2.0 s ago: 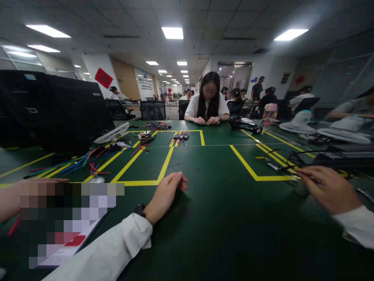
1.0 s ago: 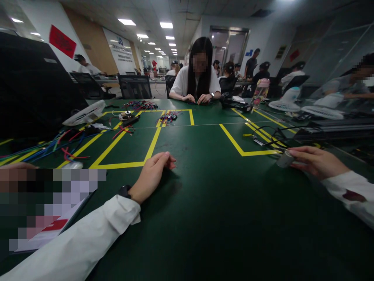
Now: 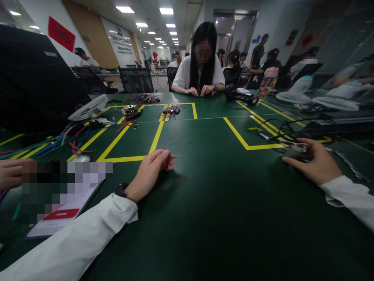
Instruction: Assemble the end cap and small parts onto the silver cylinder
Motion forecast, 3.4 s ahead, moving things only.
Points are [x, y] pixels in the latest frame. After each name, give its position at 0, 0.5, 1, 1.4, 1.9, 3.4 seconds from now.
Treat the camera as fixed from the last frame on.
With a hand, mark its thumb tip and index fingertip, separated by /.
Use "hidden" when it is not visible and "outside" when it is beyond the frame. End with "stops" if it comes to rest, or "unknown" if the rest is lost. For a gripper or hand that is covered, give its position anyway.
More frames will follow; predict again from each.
silver metal cylinder: [295, 152] [289, 149] [200, 161] [198, 164] [199, 166] [320, 156]
left hand: [169, 152]/[174, 157] [169, 151]/[174, 156] [176, 156]/[178, 159] [195, 168]/[194, 158] [197, 158]/[199, 158] [181, 159]/[184, 160]
right hand: [285, 158]/[298, 140] [281, 153]/[292, 140] [201, 171]/[198, 153] [198, 178]/[198, 154] [199, 176]/[199, 160] [301, 158]/[316, 141]

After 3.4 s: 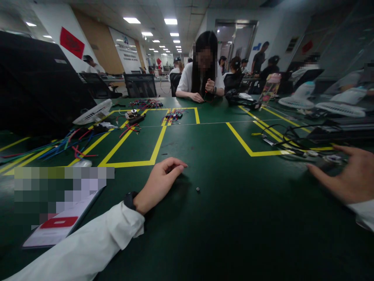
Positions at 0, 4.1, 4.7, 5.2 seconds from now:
silver metal cylinder: [329, 165] hidden [214, 169] [212, 170]
left hand: [183, 166]/[187, 167] [176, 163]/[179, 163] [179, 163]/[181, 165] [180, 164]/[182, 166]

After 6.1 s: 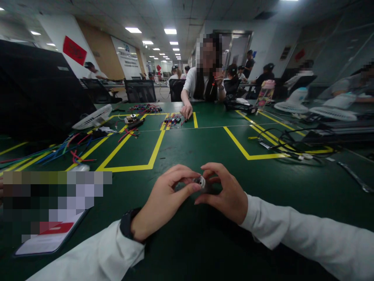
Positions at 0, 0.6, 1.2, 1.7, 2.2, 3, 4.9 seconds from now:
silver metal cylinder: [200, 183] [199, 189] [199, 188] [210, 182] [240, 162] hidden hidden
left hand: [199, 186]/[201, 181] [200, 187]/[203, 182] [201, 186]/[204, 181] [189, 193]/[195, 190] [177, 168]/[184, 172] [173, 164]/[180, 169] [172, 164]/[180, 171]
right hand: [197, 205]/[203, 170] [197, 209]/[197, 179] [201, 199]/[201, 174] [211, 190]/[207, 174] [239, 167]/[240, 154] [293, 174]/[299, 161] unknown

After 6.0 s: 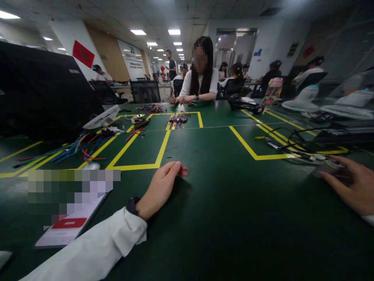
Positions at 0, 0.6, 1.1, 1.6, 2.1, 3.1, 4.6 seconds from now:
silver metal cylinder: [327, 170] [266, 161] [217, 170] [215, 178] [210, 174] [211, 175] [335, 168]
left hand: [180, 163]/[187, 169] [182, 162]/[187, 171] [181, 163]/[187, 171] [182, 163]/[187, 171] [183, 163]/[188, 172] [200, 165]/[204, 163] [167, 154]/[179, 161]
right hand: [320, 176]/[330, 159] [269, 160]/[263, 150] [221, 164]/[211, 163] [215, 193]/[207, 169] [209, 186]/[208, 167] [213, 185]/[210, 168] [314, 171]/[327, 153]

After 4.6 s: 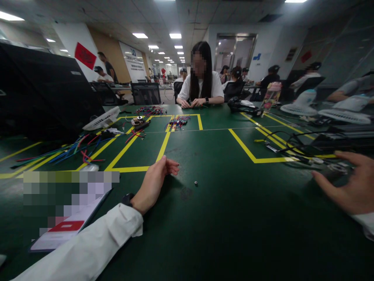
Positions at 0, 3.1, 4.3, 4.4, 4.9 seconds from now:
silver metal cylinder: [333, 173] hidden [309, 168] [286, 166] [217, 169]
left hand: [167, 157]/[178, 164] [168, 158]/[179, 166] [170, 159]/[179, 166] [171, 159]/[179, 167] [175, 161]/[183, 169]

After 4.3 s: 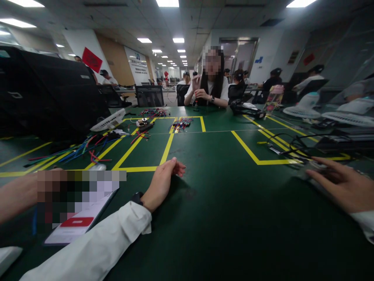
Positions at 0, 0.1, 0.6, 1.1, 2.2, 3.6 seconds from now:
silver metal cylinder: [313, 170] [290, 167] [221, 169] [221, 170] [209, 182] [339, 175]
left hand: [176, 159]/[184, 167] [176, 159]/[184, 167] [180, 161]/[188, 169] [196, 178]/[198, 174] [206, 170]/[210, 168] [190, 165]/[193, 170]
right hand: [307, 176]/[309, 159] [291, 170]/[291, 156] [224, 165]/[215, 161] [225, 165]/[219, 156] [209, 194]/[206, 176] [305, 175]/[311, 160]

